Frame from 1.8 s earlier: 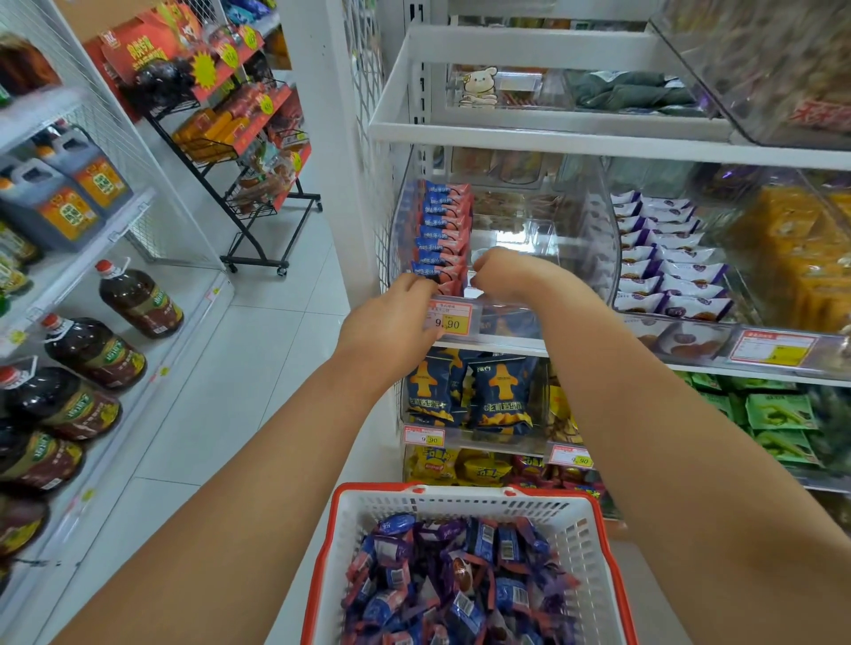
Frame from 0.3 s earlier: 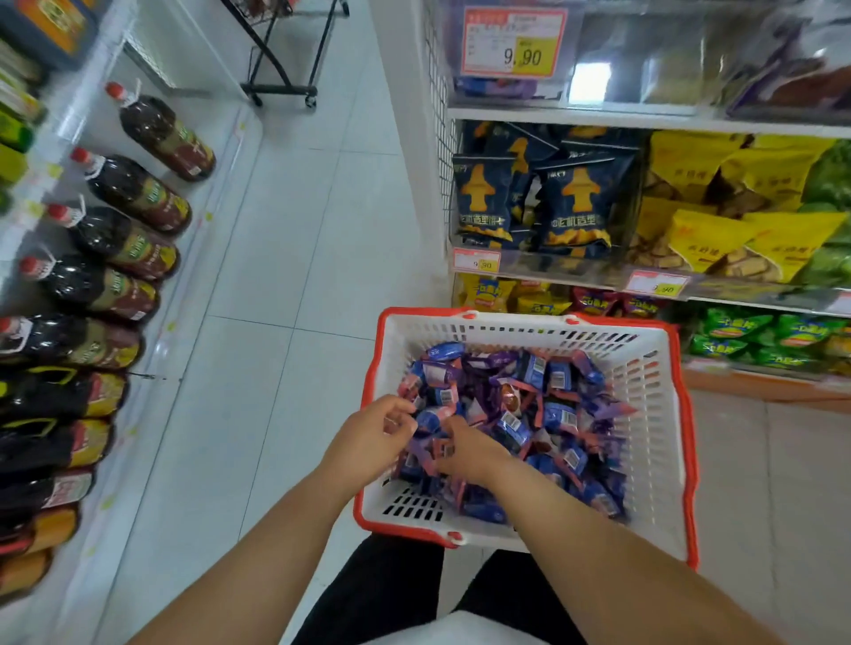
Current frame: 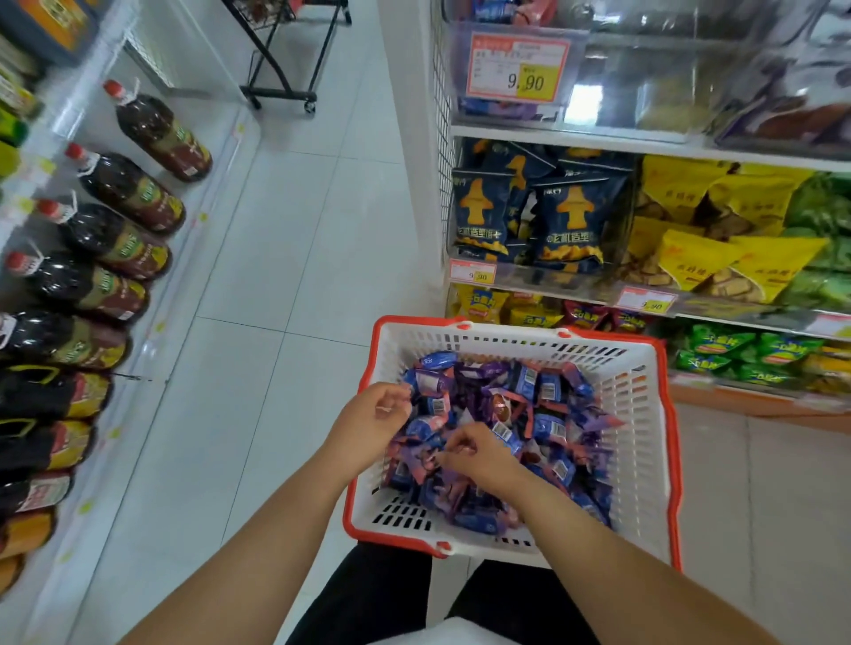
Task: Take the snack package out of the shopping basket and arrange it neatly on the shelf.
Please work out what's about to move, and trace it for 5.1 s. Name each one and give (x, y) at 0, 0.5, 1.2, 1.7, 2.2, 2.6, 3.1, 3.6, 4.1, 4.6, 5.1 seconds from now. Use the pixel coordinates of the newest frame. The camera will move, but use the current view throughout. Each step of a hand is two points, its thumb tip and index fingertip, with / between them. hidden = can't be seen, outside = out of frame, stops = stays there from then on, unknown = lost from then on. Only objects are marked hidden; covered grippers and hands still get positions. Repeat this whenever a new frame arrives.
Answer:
blue and pink snack package: (428, 456) (505, 306) outside outside outside outside stops
blue and pink snack package: hidden hidden hidden hidden hidden hidden hidden hidden (484, 452) (529, 350) (581, 232)
left hand: (409, 401)/(412, 389) (498, 313)/(501, 287) (557, 46)/outside (548, 33)/(527, 22) (548, 27)/(525, 31) (551, 30)/(528, 35) (550, 45)/(531, 44) (477, 364)/(482, 354) (440, 432)/(446, 423) (501, 342)/(499, 318) (587, 255)/(567, 208)
right hand: (437, 455)/(453, 455) (507, 339)/(518, 306) outside outside outside outside outside (512, 427)/(513, 424) (491, 460)/(487, 442) (541, 375)/(529, 319) (589, 261)/(600, 232)

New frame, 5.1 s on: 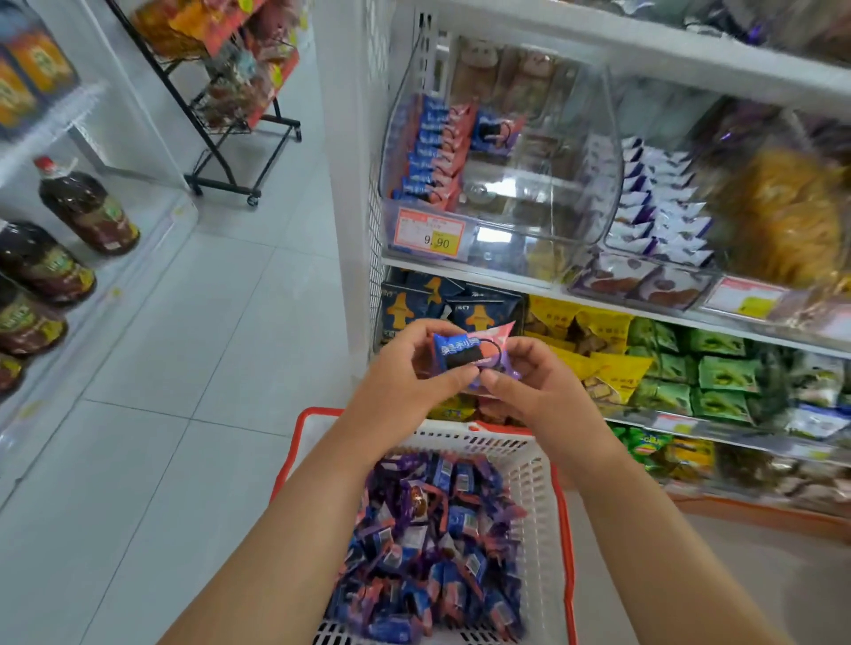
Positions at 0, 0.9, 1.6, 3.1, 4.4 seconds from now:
blue and pink snack package: (473, 352) (510, 127) (500, 147) (497, 145) hidden
left hand: (478, 370)/(463, 335) (445, 224)/(442, 202) (446, 233)/(446, 211) (448, 232)/(446, 207) (320, 519)/(324, 503)
right hand: (479, 375)/(487, 353) (510, 147)/(518, 134) (488, 162)/(499, 153) (497, 150)/(503, 148) (374, 539)/(372, 525)

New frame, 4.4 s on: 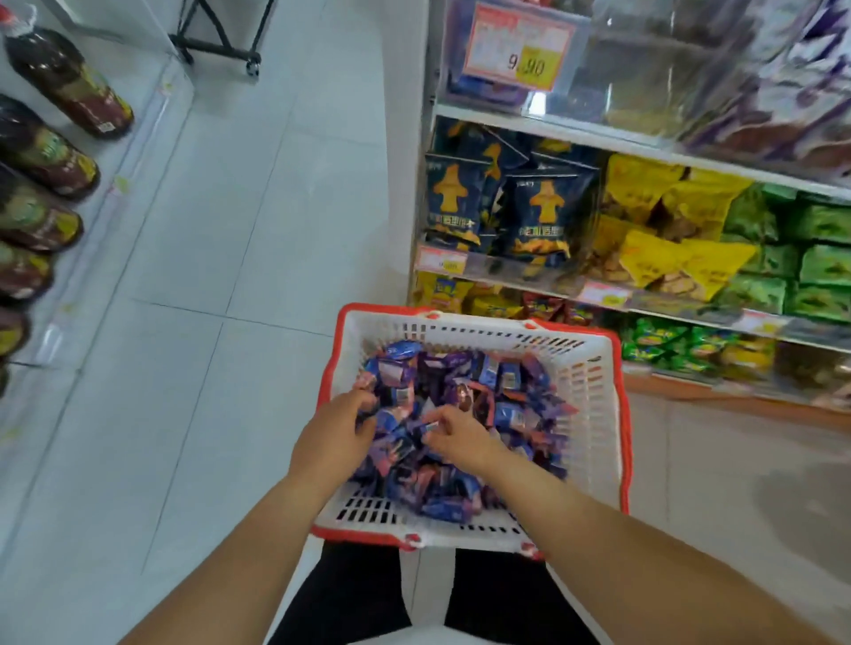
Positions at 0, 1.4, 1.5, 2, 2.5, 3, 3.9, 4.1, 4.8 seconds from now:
blue and pink snack package: (423, 426) (627, 58) outside outside outside outside outside outside outside
left hand: (374, 416)/(376, 400) (583, 108)/(585, 41) (590, 52)/outside (564, 67)/(566, 1) (575, 50)/(569, 7) (574, 52)/(570, 5) (562, 77)/(564, 7) (562, 80)/(565, 7) (558, 87)/(564, 14)
right hand: (428, 435)/(423, 421) (639, 83)/(667, 71) outside outside outside outside outside outside outside

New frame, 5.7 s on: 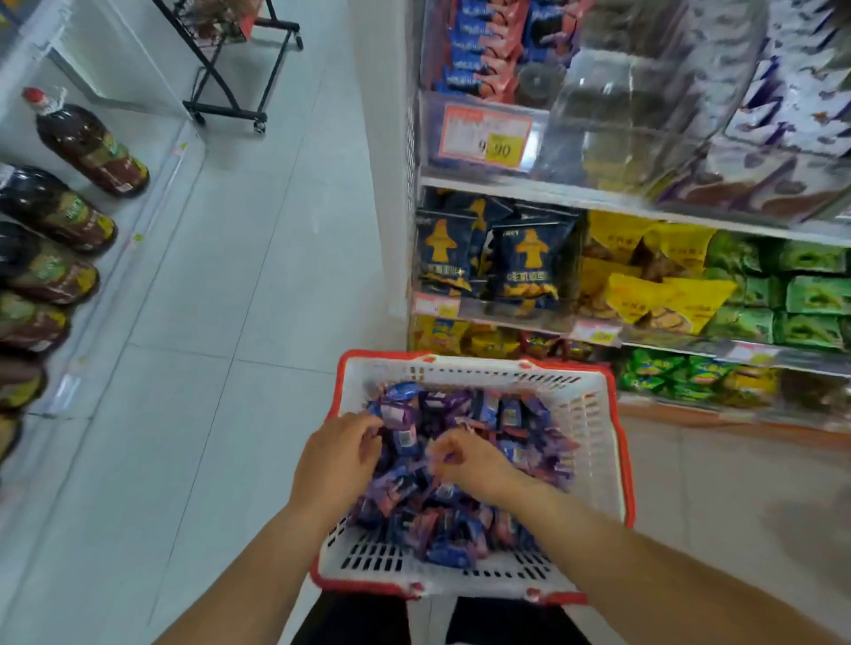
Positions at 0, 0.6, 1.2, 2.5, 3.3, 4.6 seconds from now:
blue and pink snack package: hidden (380, 472) (488, 290) (554, 49) stops
left hand: (377, 436)/(385, 425) (339, 469)/(342, 444) (484, 319)/(477, 278) (514, 152)/(513, 72) (514, 155)/(513, 71) (397, 456)/(399, 441)
right hand: (430, 464)/(432, 453) (383, 489)/(392, 467) (491, 321)/(507, 273) (537, 66)/(595, 7) (538, 69)/outside (456, 472)/(456, 468)

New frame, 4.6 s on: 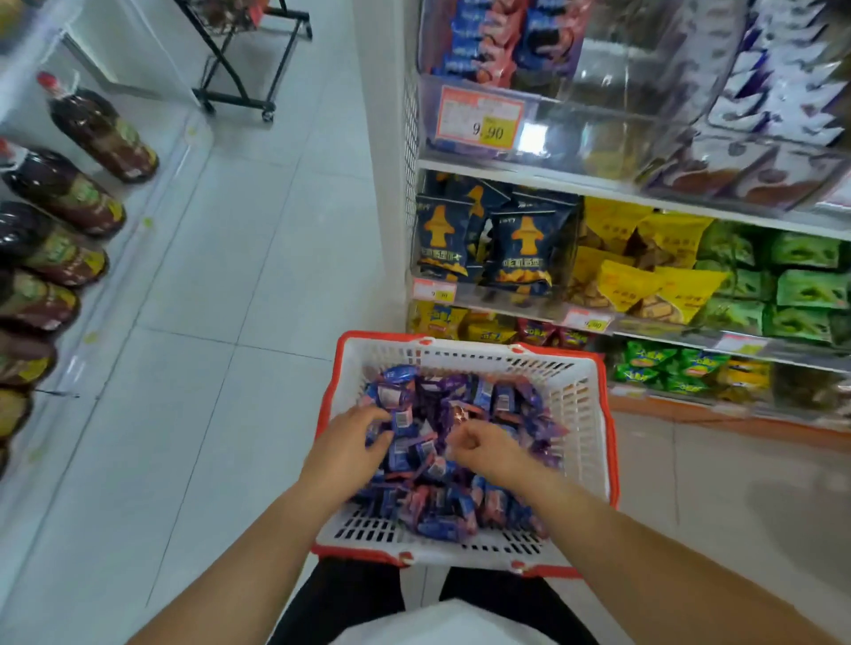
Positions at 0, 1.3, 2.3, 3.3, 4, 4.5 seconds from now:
blue and pink snack package: hidden (466, 308) (547, 63) (547, 64) (550, 64) (549, 52)
left hand: (390, 431)/(393, 417) (456, 304)/(446, 275) (503, 128)/(502, 50) (499, 122)/(504, 38) (497, 132)/(504, 50) (409, 313)/(420, 285)
right hand: (447, 448)/(447, 445) (468, 317)/(480, 287) (546, 70)/(559, 69) (555, 55)/(584, 54) (575, 45)/(604, 16) (444, 340)/(448, 327)

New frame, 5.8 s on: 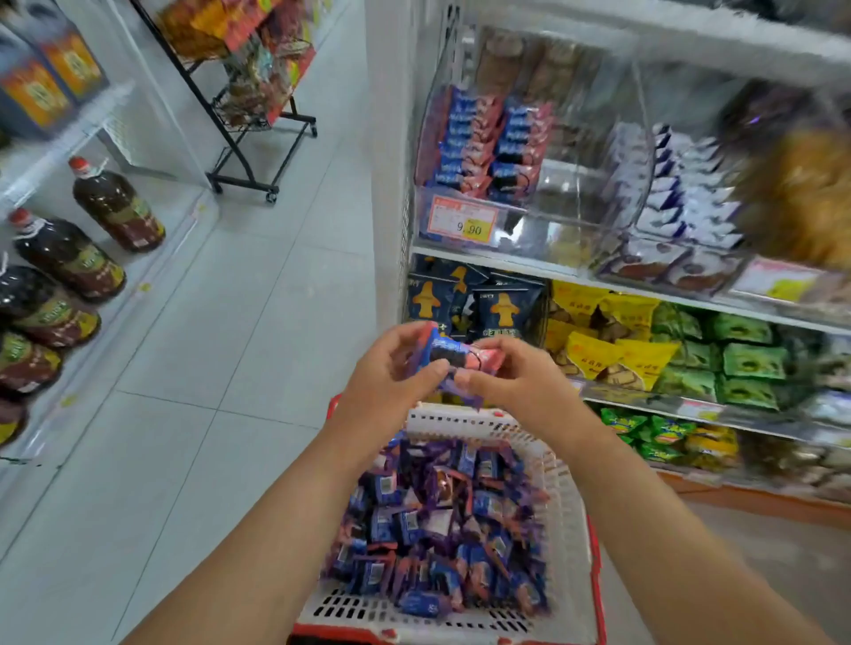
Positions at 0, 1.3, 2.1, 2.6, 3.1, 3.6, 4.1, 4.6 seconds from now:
blue and pink snack package: (455, 362) (527, 181) (533, 191) (515, 201) (515, 201) (515, 201) (515, 201) hidden
blue and pink snack package: hidden hidden hidden hidden (478, 556) (443, 431) (546, 183) (526, 189)
left hand: (446, 361)/(435, 323) (535, 246)/(527, 181) (537, 259)/(534, 191) (408, 463)/(414, 438) (383, 525)/(387, 500) (440, 445)/(439, 424) (482, 227)/(481, 188) (524, 191)/(505, 196)
right hand: (451, 374)/(464, 356) (527, 195)/(542, 188) (548, 277)/(550, 269) (459, 515)/(462, 509) (477, 562)/(485, 533) (443, 450)/(446, 425) (546, 200)/(561, 183) (522, 213)/(526, 200)

